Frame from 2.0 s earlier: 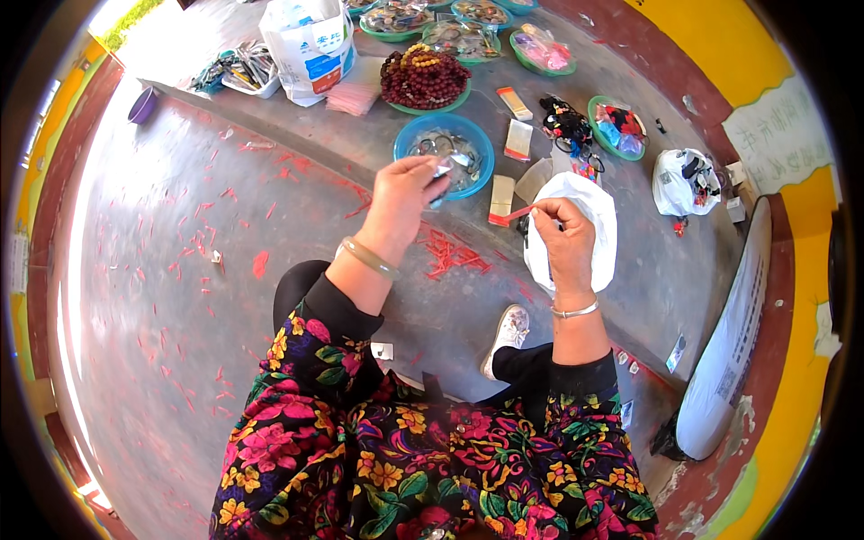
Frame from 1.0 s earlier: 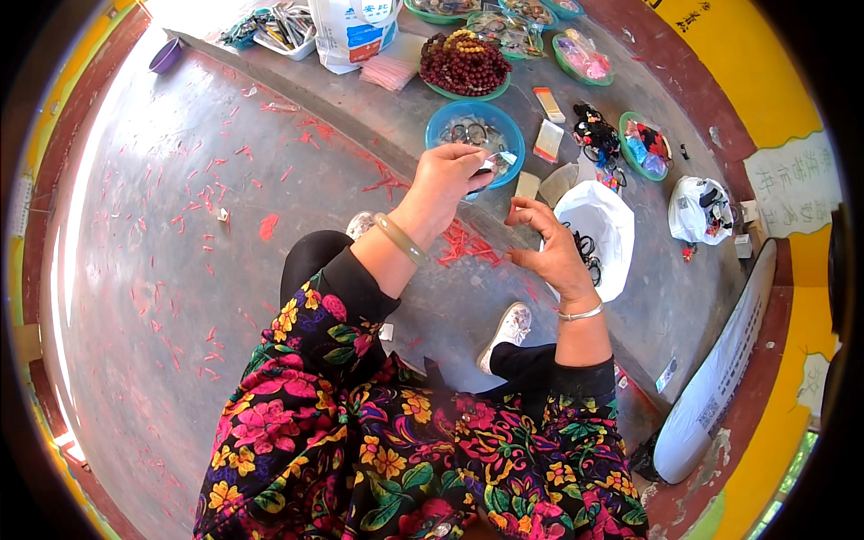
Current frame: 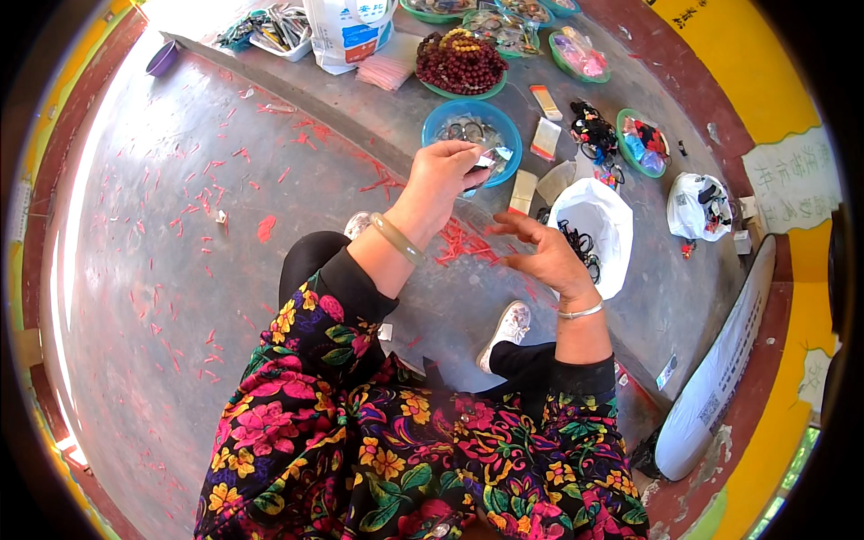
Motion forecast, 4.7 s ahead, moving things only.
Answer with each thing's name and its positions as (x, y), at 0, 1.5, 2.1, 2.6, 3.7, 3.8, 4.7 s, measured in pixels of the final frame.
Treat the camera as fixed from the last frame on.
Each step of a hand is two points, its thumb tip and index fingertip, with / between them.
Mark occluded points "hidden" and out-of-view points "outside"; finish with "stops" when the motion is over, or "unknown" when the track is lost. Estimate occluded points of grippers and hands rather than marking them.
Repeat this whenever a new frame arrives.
small clear packet with black hair tie: (486, 166) (498, 176) (515, 213) (522, 218) (522, 224) (522, 224) (518, 215)
left hand: (477, 149)/(485, 151) (488, 160)/(496, 163) (515, 189)/(523, 192) (521, 198)/(524, 198) (515, 194)/(527, 198) (515, 193)/(527, 198) (512, 189)/(518, 195)
right hand: (506, 261)/(498, 214) (519, 225)/(515, 208) (536, 210)/(533, 204) (540, 208)/(537, 206) (537, 213)/(534, 203) (536, 213)/(534, 203) (543, 206)/(541, 187)

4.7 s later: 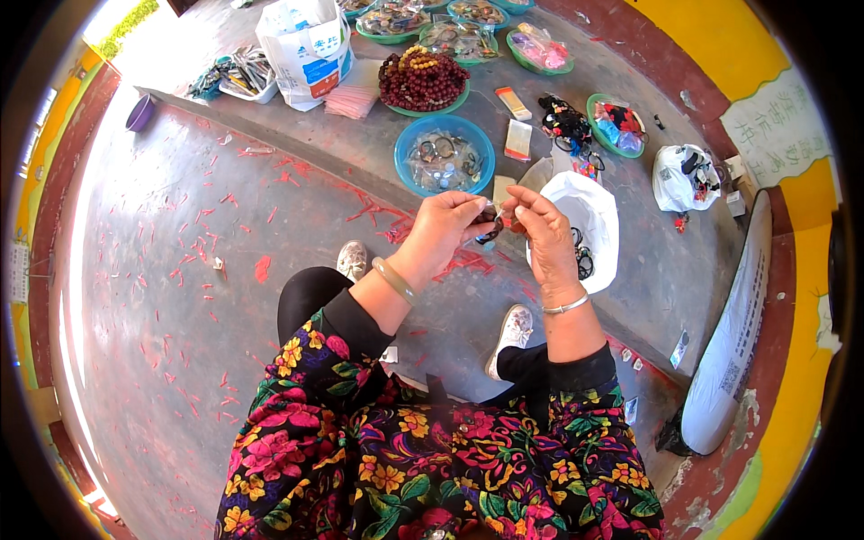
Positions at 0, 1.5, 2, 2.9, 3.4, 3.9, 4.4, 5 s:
small clear packet with black hair tie: (491, 223) (498, 236) (495, 234) (493, 229) (487, 232) (486, 238) (480, 246) (466, 206)
left hand: (481, 199)/(489, 203) (489, 209)/(494, 211) (486, 207)/(492, 211) (484, 204)/(486, 207) (482, 203)/(485, 206) (488, 219)/(487, 220) (485, 227)/(483, 227) (480, 236)/(472, 237)
right hand: (514, 210)/(511, 191) (509, 214)/(508, 219) (510, 209)/(509, 217) (511, 209)/(509, 217) (507, 214)/(511, 222) (500, 222)/(501, 222) (503, 239)/(501, 237) (489, 211)/(486, 211)

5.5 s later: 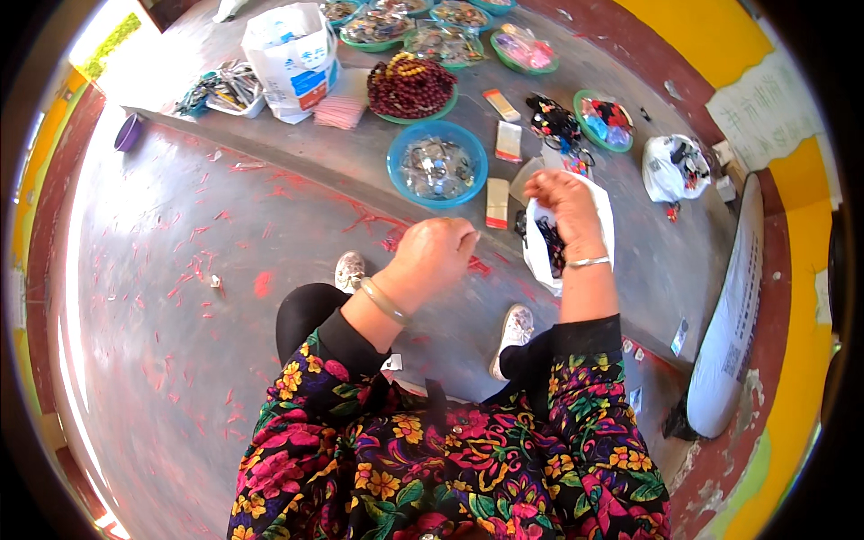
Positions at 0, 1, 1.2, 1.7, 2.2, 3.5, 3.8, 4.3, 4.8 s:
stack of clear bags with red ends: (497, 202) (497, 202) (497, 202) (495, 195) (494, 182) (517, 234) (508, 241) (495, 271) (474, 271)
left hand: (474, 236)/(464, 240) (467, 193)/(479, 199) (461, 198)/(473, 203) (448, 197)/(460, 205) (465, 199)/(476, 208) (521, 236)/(522, 223) (515, 242)/(519, 226) (503, 274)/(509, 264) (476, 262)/(476, 255)
right hand: (544, 177)/(536, 179) (502, 220)/(507, 220) (495, 217)/(504, 218) (498, 221)/(507, 224) (500, 199)/(503, 200) (526, 222)/(528, 228) (524, 221)/(526, 221) (581, 194)/(580, 195) (603, 193)/(600, 197)

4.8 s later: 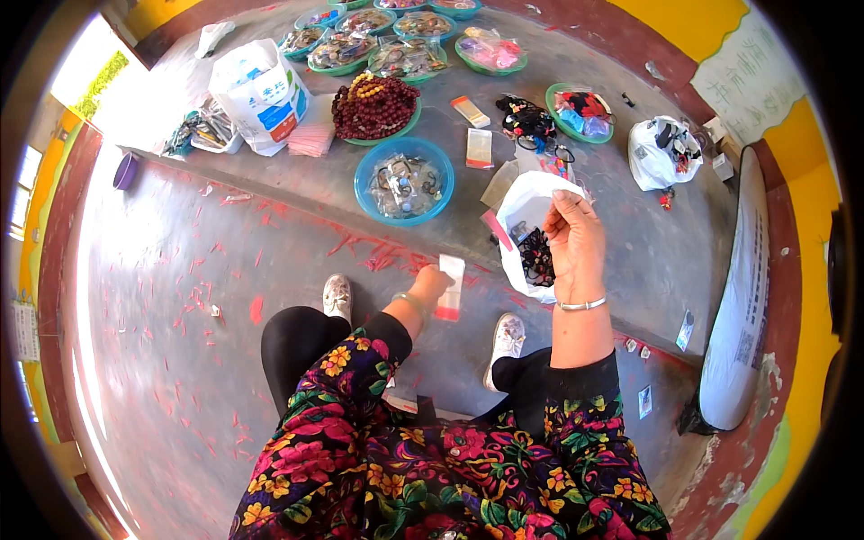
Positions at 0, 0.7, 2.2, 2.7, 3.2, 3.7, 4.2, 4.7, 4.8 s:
stack of clear bags with red ends: (450, 286) (460, 216) stops
single clear bag with red strip: (520, 221) (498, 216) (476, 208) (473, 209) (471, 212) (470, 210) (462, 214) (458, 222) (455, 225)
left hand: (454, 275)/(454, 269) (498, 246)/(500, 225) (457, 231)/(465, 225) (455, 232)/(464, 228) (456, 230)/(465, 228) (453, 229)/(459, 223) (450, 228)/(460, 225) (448, 228)/(452, 229) (449, 229)/(451, 231)
right hand: (562, 193)/(560, 198) (540, 199)/(540, 202) (483, 237)/(484, 238) (477, 237)/(481, 239) (476, 238)/(477, 238) (472, 234)/(477, 235) (467, 239)/(472, 240) (465, 243)/(463, 237) (463, 244)/(462, 237)

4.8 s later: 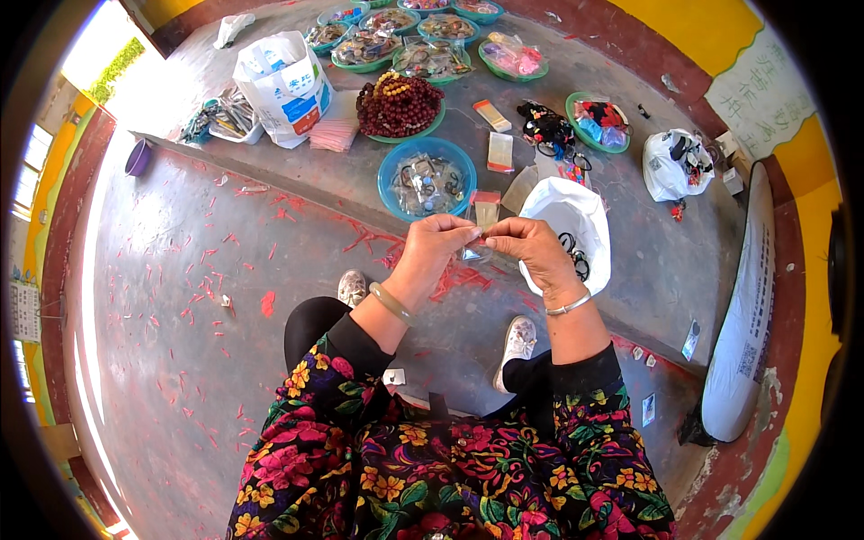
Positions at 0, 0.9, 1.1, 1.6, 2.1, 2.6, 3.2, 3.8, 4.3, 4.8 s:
single clear bag with red strip: (481, 224) (481, 224) (477, 221) (479, 226) (496, 203) (500, 201) (494, 205) (482, 227) (479, 235) (483, 248)
left hand: (475, 228)/(476, 230) (479, 235)/(471, 234) (478, 230)/(471, 232) (473, 224)/(475, 230) (481, 235)/(482, 233) (480, 235)/(482, 235) (486, 242)/(487, 239) (466, 229)/(476, 208) (463, 242)/(465, 238) (467, 243)/(467, 230)
right hand: (489, 242)/(487, 236) (516, 215)/(514, 206) (513, 218)/(506, 209) (494, 243)/(492, 238) (505, 225)/(501, 219) (503, 226)/(497, 222) (497, 231)/(499, 230) (488, 251)/(495, 249) (496, 251)/(500, 251) (496, 251)/(502, 252)

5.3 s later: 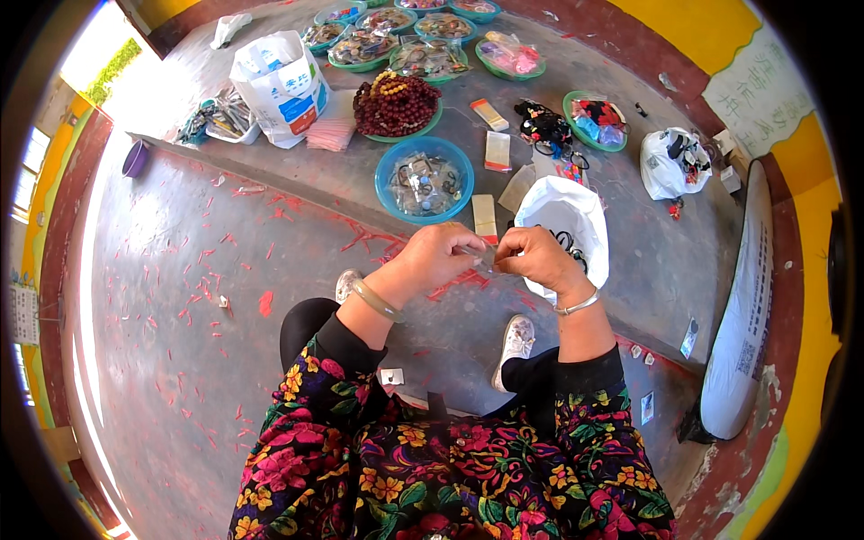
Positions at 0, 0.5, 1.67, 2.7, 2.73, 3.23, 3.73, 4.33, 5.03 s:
single clear bag with red strip: (486, 258) (486, 255) (485, 234) (473, 255) (473, 255) (476, 251) (491, 239) (484, 236) (475, 234)
left hand: (474, 261)/(479, 249) (474, 259)/(473, 254) (466, 234)/(466, 236) (459, 262)/(461, 255) (459, 262)/(461, 255) (464, 267)/(470, 257) (472, 255)/(483, 219) (464, 228)/(469, 225) (473, 235)/(477, 230)
right hand: (499, 270)/(500, 265) (498, 262)/(499, 261) (511, 224)/(506, 223) (478, 265)/(479, 255) (478, 265)/(478, 256) (479, 264)/(478, 258) (494, 244)/(492, 247) (507, 234)/(497, 233) (480, 250)/(485, 255)

